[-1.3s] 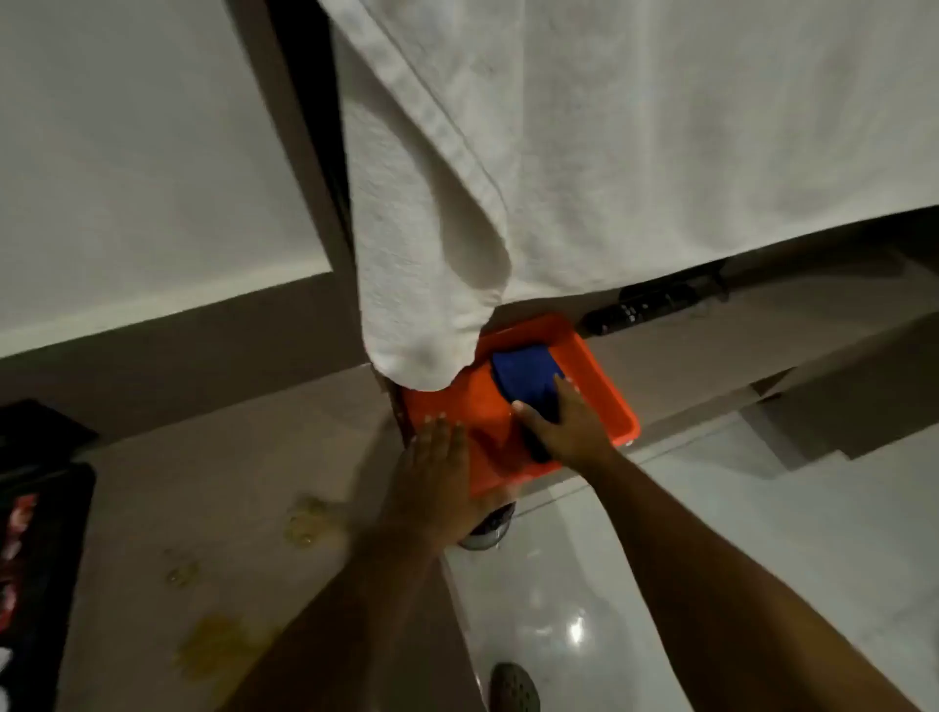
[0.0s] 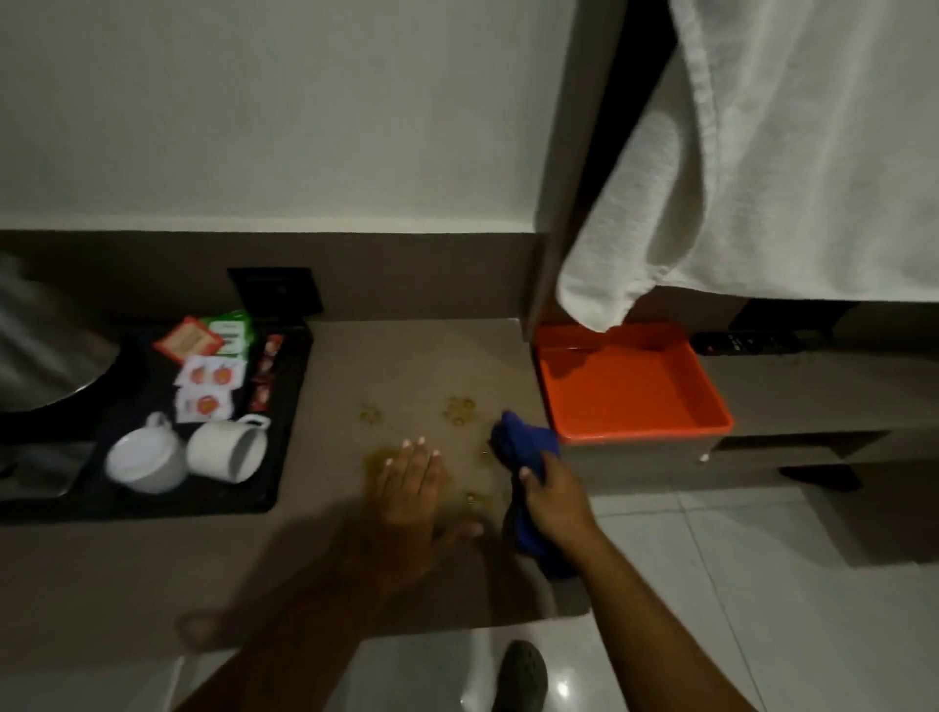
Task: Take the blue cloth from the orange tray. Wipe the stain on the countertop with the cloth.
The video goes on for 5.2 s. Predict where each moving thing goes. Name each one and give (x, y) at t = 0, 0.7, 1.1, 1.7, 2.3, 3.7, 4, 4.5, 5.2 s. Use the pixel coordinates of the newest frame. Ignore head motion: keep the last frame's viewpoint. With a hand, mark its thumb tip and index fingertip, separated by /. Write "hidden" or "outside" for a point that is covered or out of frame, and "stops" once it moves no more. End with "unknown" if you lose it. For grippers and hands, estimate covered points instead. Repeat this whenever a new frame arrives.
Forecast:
blue cloth: (531, 490) (488, 528) (445, 494) (444, 494) (449, 457) (450, 383) (361, 461) (386, 434) (421, 523)
left hand: (481, 523)/(433, 485) (298, 568)/(242, 533) (272, 539)/(179, 523) (258, 533)/(160, 522) (260, 535)/(170, 527) (260, 536)/(173, 525) (261, 535)/(167, 523) (262, 538)/(168, 523) (198, 536)/(121, 528)
right hand: (524, 469)/(535, 458) (465, 523)/(464, 477) (414, 489)/(426, 446) (421, 491)/(421, 449) (432, 451)/(424, 416) (422, 377)/(431, 350) (329, 462)/(330, 423) (363, 419)/(395, 393) (390, 502)/(442, 479)

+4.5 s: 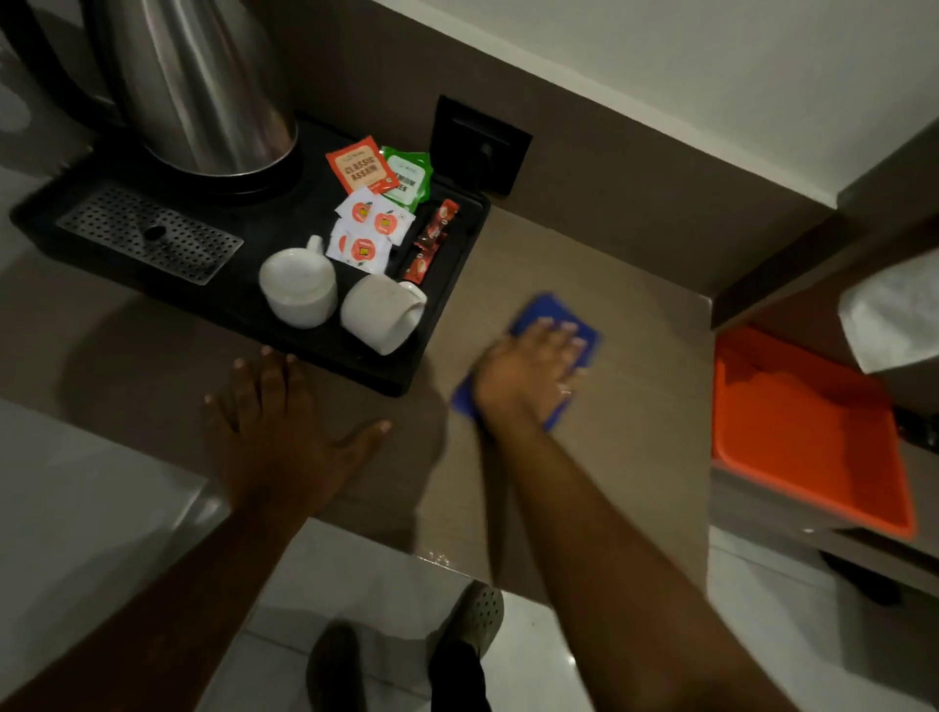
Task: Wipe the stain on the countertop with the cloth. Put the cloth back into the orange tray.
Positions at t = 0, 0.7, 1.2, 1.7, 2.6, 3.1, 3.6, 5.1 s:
blue cloth: (530, 367) (543, 483) (613, 560) (466, 491) (622, 382) (542, 290) (582, 433) (916, 486)
left hand: (383, 425)/(288, 364) (321, 394)/(243, 349) (297, 386)/(244, 356) (298, 386)/(245, 350) (299, 387)/(246, 353) (310, 385)/(256, 350) (297, 388)/(244, 352) (788, 495)/(765, 419)
right hand: (514, 341)/(556, 327) (519, 446)/(581, 446) (588, 548)/(613, 492) (432, 486)/(458, 425) (608, 379)/(615, 338) (515, 274)/(548, 250) (558, 408)/(613, 402) (936, 473)/(925, 460)

